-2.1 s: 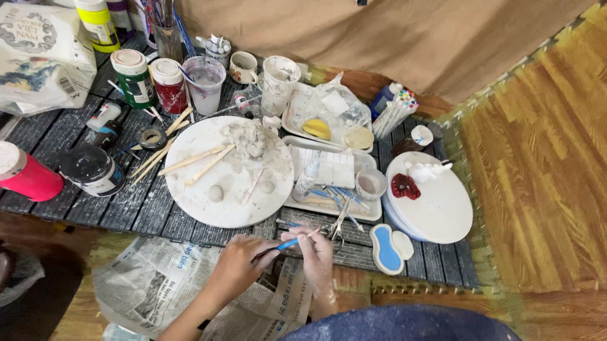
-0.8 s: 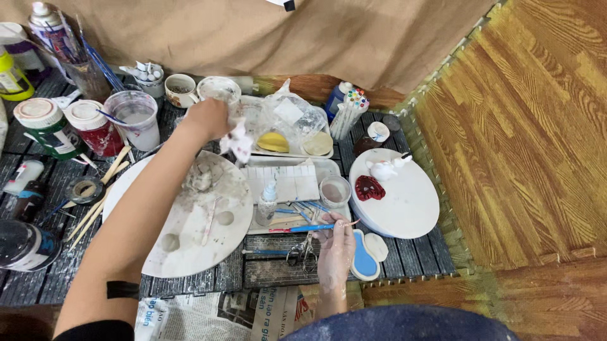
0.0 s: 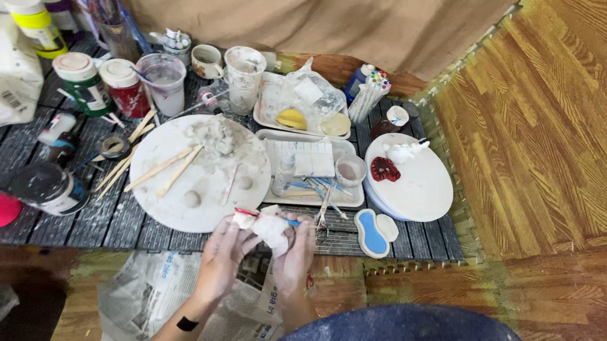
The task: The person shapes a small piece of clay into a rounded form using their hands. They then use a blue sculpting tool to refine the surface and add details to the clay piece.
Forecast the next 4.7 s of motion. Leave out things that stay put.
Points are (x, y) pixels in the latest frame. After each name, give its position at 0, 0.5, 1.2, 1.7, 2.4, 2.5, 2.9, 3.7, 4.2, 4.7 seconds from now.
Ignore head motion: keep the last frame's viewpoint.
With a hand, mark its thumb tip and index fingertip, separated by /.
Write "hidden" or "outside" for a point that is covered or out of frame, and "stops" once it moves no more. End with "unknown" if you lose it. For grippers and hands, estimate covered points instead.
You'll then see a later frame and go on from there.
blue sculpting tool: (289, 222) (249, 250) (295, 242) (291, 251) (287, 263) (288, 261) (280, 261) (263, 261) (269, 261) (276, 266)
paint-stained white tissue: (267, 228) (232, 237) (246, 260) (255, 258) (251, 260) (259, 257) (241, 246) (245, 248) (185, 234) (248, 275)
left hand: (235, 228)/(249, 218) (209, 235)/(219, 221) (229, 245)/(237, 239) (242, 257)/(255, 232) (235, 245)/(242, 226) (242, 249)/(249, 224) (240, 243)/(237, 226) (251, 251)/(254, 239) (186, 219)/(192, 220) (244, 268)/(251, 253)
right hand: (306, 223)/(296, 220) (272, 258)/(264, 255) (322, 245)/(311, 239) (267, 254)/(268, 241) (270, 258)/(266, 255) (271, 256)/(268, 259) (273, 260)/(267, 235) (255, 262)/(268, 227) (254, 265)/(260, 232) (261, 262)/(264, 258)

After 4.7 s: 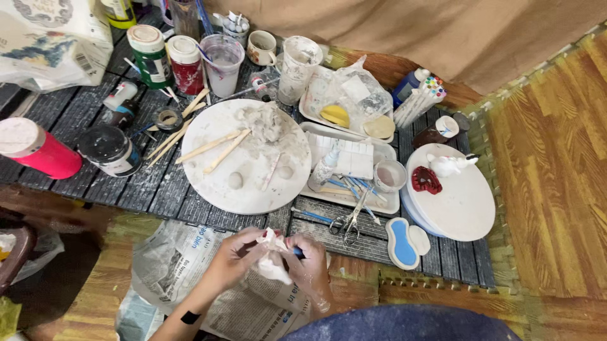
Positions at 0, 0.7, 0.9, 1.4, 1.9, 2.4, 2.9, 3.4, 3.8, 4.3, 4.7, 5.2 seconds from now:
paint-stained white tissue: (271, 257) (165, 172) stops
left hand: (266, 248)/(273, 235) (182, 184)/(164, 171) (264, 238)/(265, 224) (276, 247)/(276, 235) (272, 233)/(272, 232) (270, 237)/(267, 228) (271, 232)/(270, 230) (273, 238)/(272, 227) (259, 237)/(260, 232) (276, 242)/(270, 239) (271, 240)/(265, 239) (268, 241)/(266, 242)
right hand: (282, 244)/(285, 241) (299, 235)/(289, 238) (287, 242)/(281, 239) (286, 246)/(287, 237) (285, 244)/(285, 236) (290, 243)/(286, 234) (286, 243)/(287, 233) (285, 245)/(287, 237) (291, 246)/(289, 237) (288, 248)/(288, 239) (284, 248)/(284, 240) (282, 251)/(282, 242)

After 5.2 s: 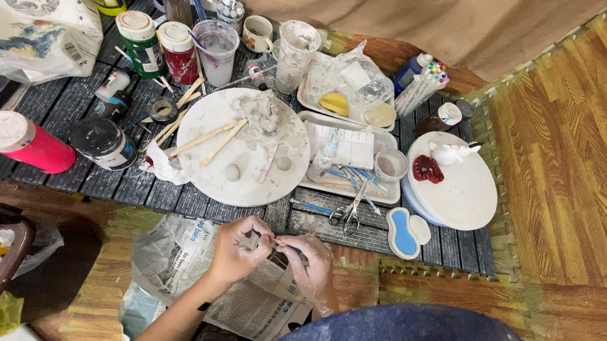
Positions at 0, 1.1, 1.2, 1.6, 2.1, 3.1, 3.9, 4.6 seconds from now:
left hand: (268, 237)/(266, 239) (262, 232)/(266, 237) (256, 227)/(259, 235) (281, 242)/(280, 235) (276, 241)/(278, 234) (276, 240)/(274, 236) (273, 233)/(271, 228) (277, 238)/(273, 231)

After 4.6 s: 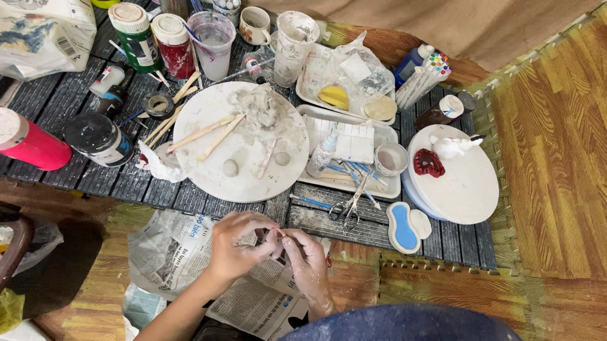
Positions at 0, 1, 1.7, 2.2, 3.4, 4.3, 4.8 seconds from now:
blue sculpting tool: (290, 245) (290, 259) (294, 247) stops
left hand: (275, 234)/(271, 226) (273, 239)/(272, 227) (271, 232)/(270, 224) (252, 213)/(251, 211) (273, 233)/(269, 220) (270, 224)/(267, 222) (274, 234)/(267, 229)

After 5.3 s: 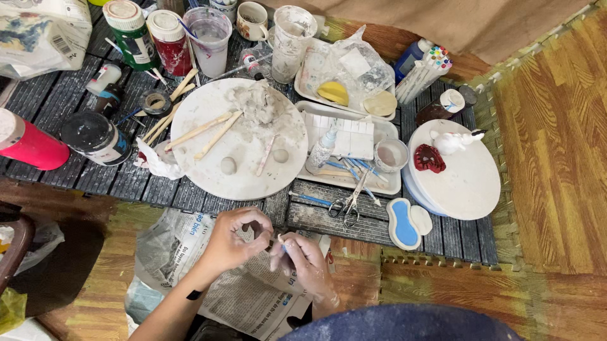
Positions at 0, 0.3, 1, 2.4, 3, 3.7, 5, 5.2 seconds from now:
blue sculpting tool: (286, 250) (290, 251) (297, 246) (288, 241) (290, 240) (288, 240) (341, 236) (341, 232)
left hand: (266, 236)/(265, 231) (260, 235)/(261, 237) (271, 240)/(267, 228) (266, 237)/(266, 228) (270, 236)/(269, 226) (268, 231)/(266, 226) (227, 218)/(236, 211) (226, 194)/(220, 178)
right hand: (289, 239)/(276, 251) (293, 238)/(278, 252) (284, 242)/(283, 233) (281, 241)/(282, 229) (284, 237)/(287, 227) (283, 237)/(284, 228) (333, 222)/(327, 221) (346, 226)/(344, 207)

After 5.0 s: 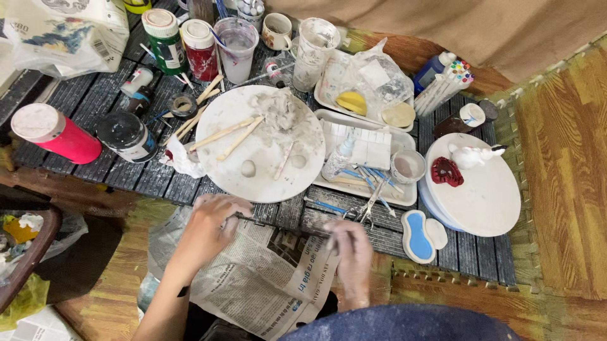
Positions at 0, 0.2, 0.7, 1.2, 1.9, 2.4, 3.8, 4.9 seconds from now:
blue sculpting tool: (349, 242) (349, 238) (352, 237) (343, 246) (342, 255) (341, 256) (347, 254) (354, 246)
small gray clay ball: (248, 169) (248, 169) (247, 184) (286, 232) (290, 231) (289, 230) (293, 234) (289, 230)
left hand: (238, 220)/(247, 213) (238, 196)/(233, 181) (253, 198)/(248, 179) (285, 249)/(284, 220) (288, 249)/(288, 219) (288, 249)/(287, 220) (290, 255)/(295, 224) (285, 250)/(290, 224)
right hand: (342, 228)/(335, 227) (355, 232)/(354, 214) (334, 234)/(324, 227) (316, 241)/(315, 237) (311, 243)/(315, 240) (310, 242)/(314, 240) (318, 241)/(323, 236) (325, 234)/(329, 229)

